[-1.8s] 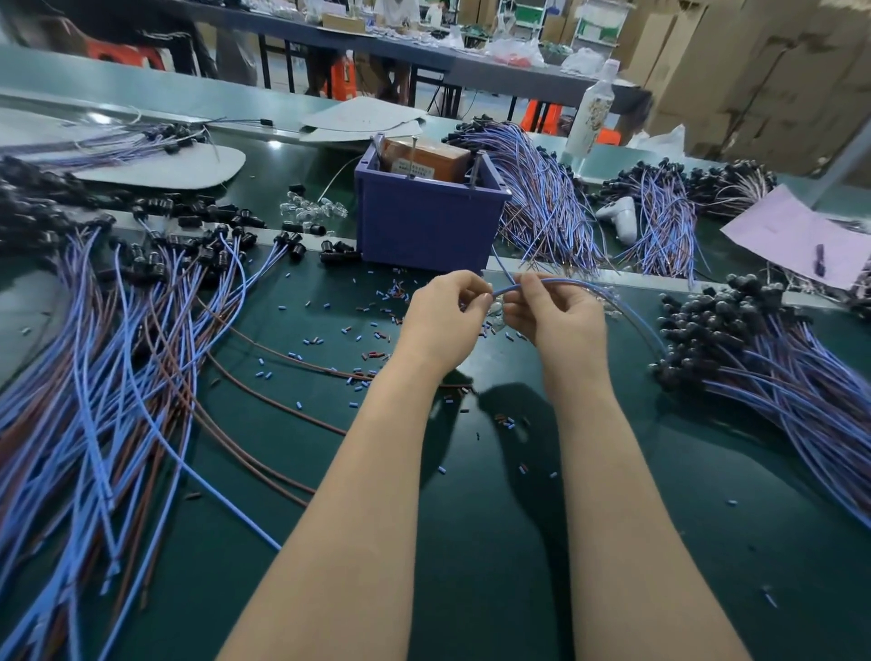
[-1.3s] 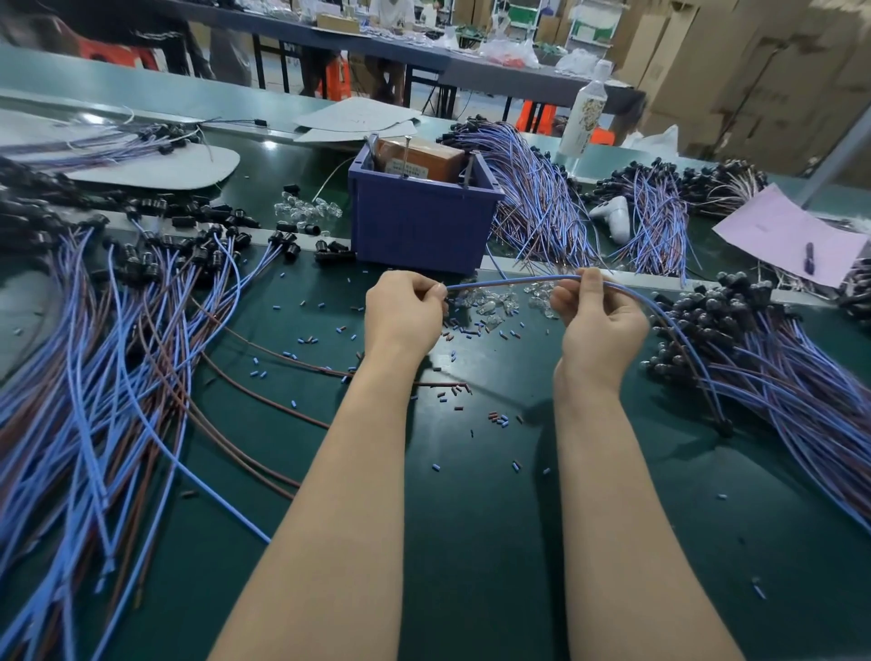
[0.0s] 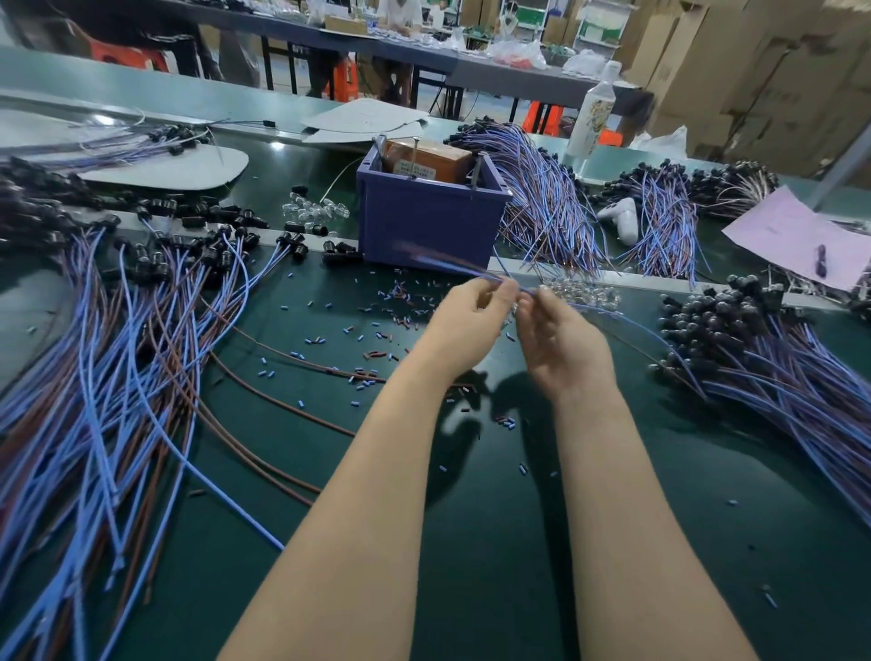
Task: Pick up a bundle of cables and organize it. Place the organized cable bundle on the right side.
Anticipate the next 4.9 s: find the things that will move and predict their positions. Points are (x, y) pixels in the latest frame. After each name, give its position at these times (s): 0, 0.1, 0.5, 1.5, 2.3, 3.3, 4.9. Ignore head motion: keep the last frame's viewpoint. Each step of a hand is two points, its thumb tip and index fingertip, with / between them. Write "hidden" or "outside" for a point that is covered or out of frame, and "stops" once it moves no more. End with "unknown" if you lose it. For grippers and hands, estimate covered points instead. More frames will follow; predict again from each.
blue and brown cable with black lamp socket: (561, 303) (539, 299) (477, 306) (496, 318) (487, 348) (473, 332) outside
left hand: (511, 281)/(519, 290) (492, 273)/(506, 279) (437, 258)/(457, 276) (465, 273)/(477, 283) (430, 269)/(445, 276) (443, 268)/(458, 274) (815, 396)/(836, 408)
right hand: (533, 287)/(528, 292) (513, 289)/(502, 300) (484, 288)/(473, 295) (495, 288)/(486, 293) (518, 285)/(515, 277) (479, 287)/(472, 268) outside

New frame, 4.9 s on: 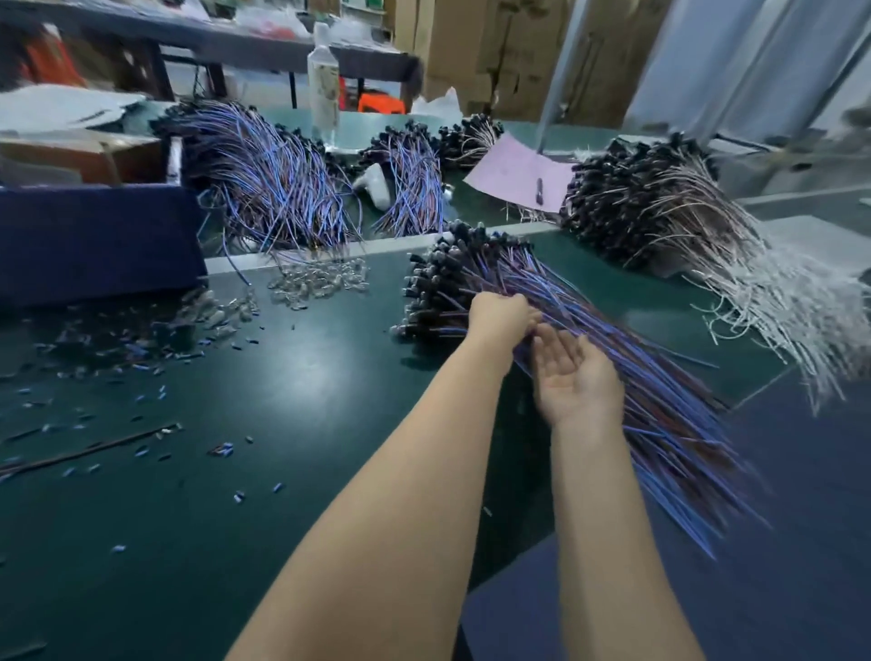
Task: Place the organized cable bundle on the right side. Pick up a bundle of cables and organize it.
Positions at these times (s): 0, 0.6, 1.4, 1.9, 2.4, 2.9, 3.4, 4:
blue and brown cable with black lamp socket: hidden hidden hidden (97, 291) (93, 286) (100, 379) (99, 366) (234, 283)
left hand: (520, 313)/(529, 320) (240, 213)/(262, 217) outside (17, 291)/outside (60, 332)/(83, 345) (97, 250)/(136, 251) (9, 226)/(85, 212) (155, 312)/(174, 330)
right hand: (573, 332)/(555, 327) (289, 294)/(270, 292) unknown

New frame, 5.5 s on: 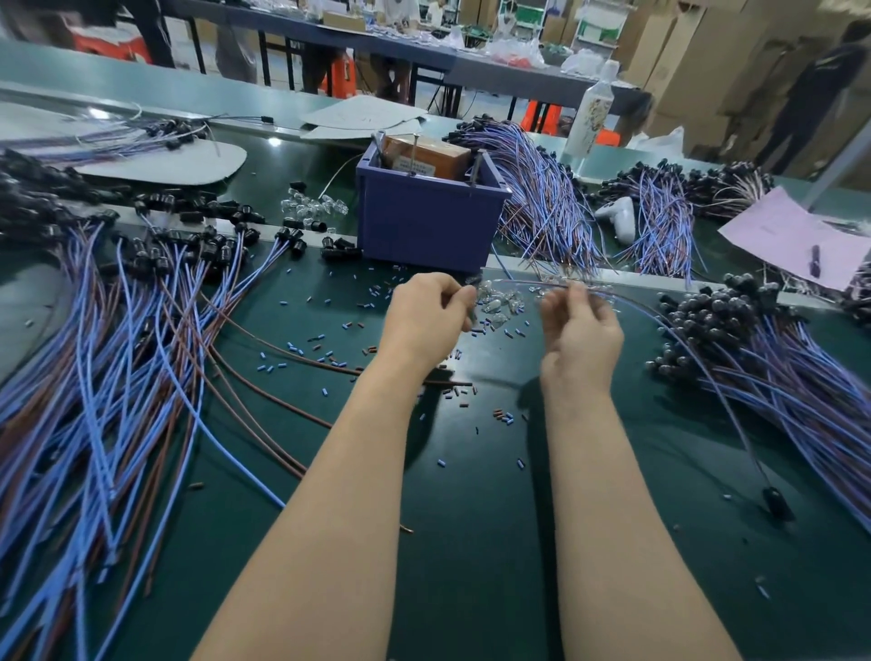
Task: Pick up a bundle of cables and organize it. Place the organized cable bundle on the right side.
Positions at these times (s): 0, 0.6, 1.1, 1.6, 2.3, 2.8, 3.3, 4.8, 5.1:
blue and brown cable with black lamp socket: (619, 297) (575, 338) (477, 312) (479, 313) (455, 342) (454, 340) (454, 341) (829, 238) outside
left hand: (466, 284)/(469, 308) (507, 286)/(511, 292) (386, 275)/(403, 274) (469, 281)/(476, 283) (417, 268)/(430, 273) (426, 277)/(441, 280) (434, 280)/(448, 284) (702, 227)/(732, 297) (840, 315)/outside
right hand: (575, 285)/(574, 289) (503, 283)/(496, 284) (489, 273)/(479, 276) (468, 293)/(457, 296) (475, 293)/(480, 268) (463, 303)/(457, 282) (460, 309)/(450, 289) outside/(816, 229) outside

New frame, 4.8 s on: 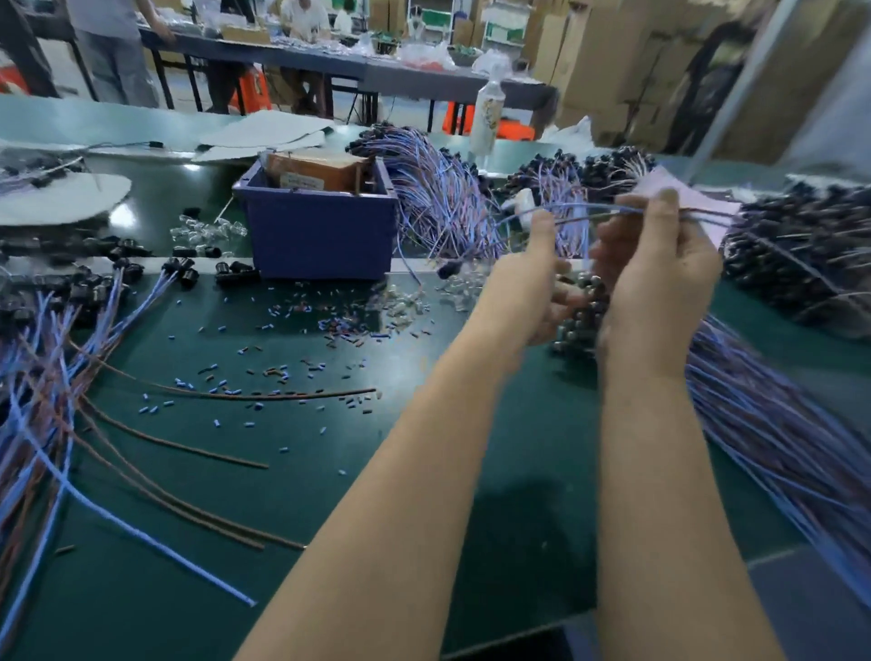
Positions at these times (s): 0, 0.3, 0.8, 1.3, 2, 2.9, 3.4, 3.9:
blue and brown cable with black lamp socket: (633, 211) (729, 322) hidden hidden hidden hidden hidden hidden
blue and brown cable with black lamp socket: hidden hidden hidden hidden (327, 285) (341, 374) (333, 333) (418, 258)
left hand: (540, 213)/(575, 273) (674, 275)/(697, 282) (649, 294)/(646, 291) (203, 203)/(205, 185) (266, 270)/(251, 277) (297, 331)/(261, 328) (397, 271)/(398, 264) (325, 269)/(352, 329)
right hand: (665, 189)/(617, 205) (766, 337)/(734, 341) (685, 347)/(685, 336) (242, 324)/(240, 349) (355, 274)/(351, 284) (333, 379)/(341, 386) (341, 345)/(327, 339) (438, 255)/(431, 255)

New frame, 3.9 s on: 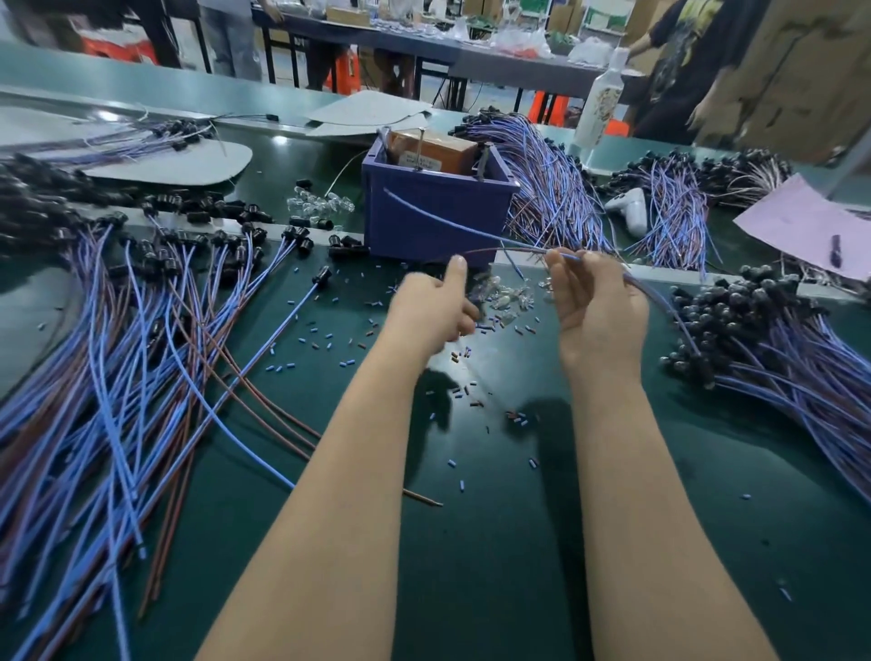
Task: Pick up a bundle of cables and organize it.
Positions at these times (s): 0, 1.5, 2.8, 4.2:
blue and brown cable with black lamp socket: (558, 253) (603, 287) (463, 287) (471, 337)
left hand: (456, 255)/(474, 319) (398, 260)/(422, 266) (403, 236)/(423, 249) (446, 263)/(459, 274)
right hand: (579, 253)/(575, 253) (577, 266)/(566, 273) (483, 264)/(477, 261) (479, 304)/(475, 270)

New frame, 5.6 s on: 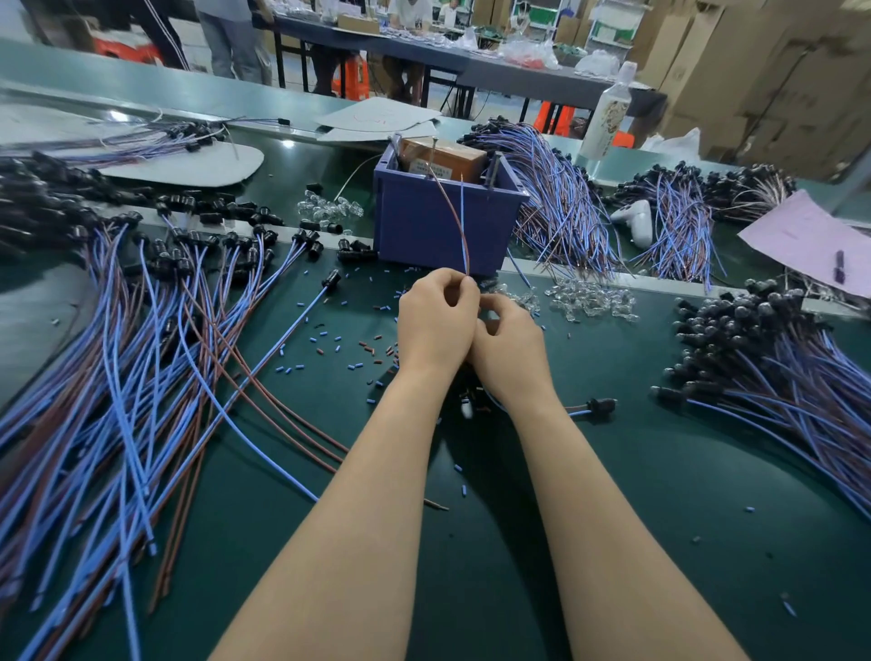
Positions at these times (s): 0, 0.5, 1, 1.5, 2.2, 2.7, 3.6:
left hand: (467, 277)/(477, 289) (464, 274)/(473, 284) (467, 275)/(477, 286) (466, 276)/(478, 285) (468, 277)/(470, 264) (468, 278)/(473, 265) (463, 279)/(465, 282)
right hand: (466, 315)/(459, 300) (486, 304)/(481, 312) (481, 310)/(470, 304) (481, 306)/(471, 300) (488, 304)/(487, 274) stops

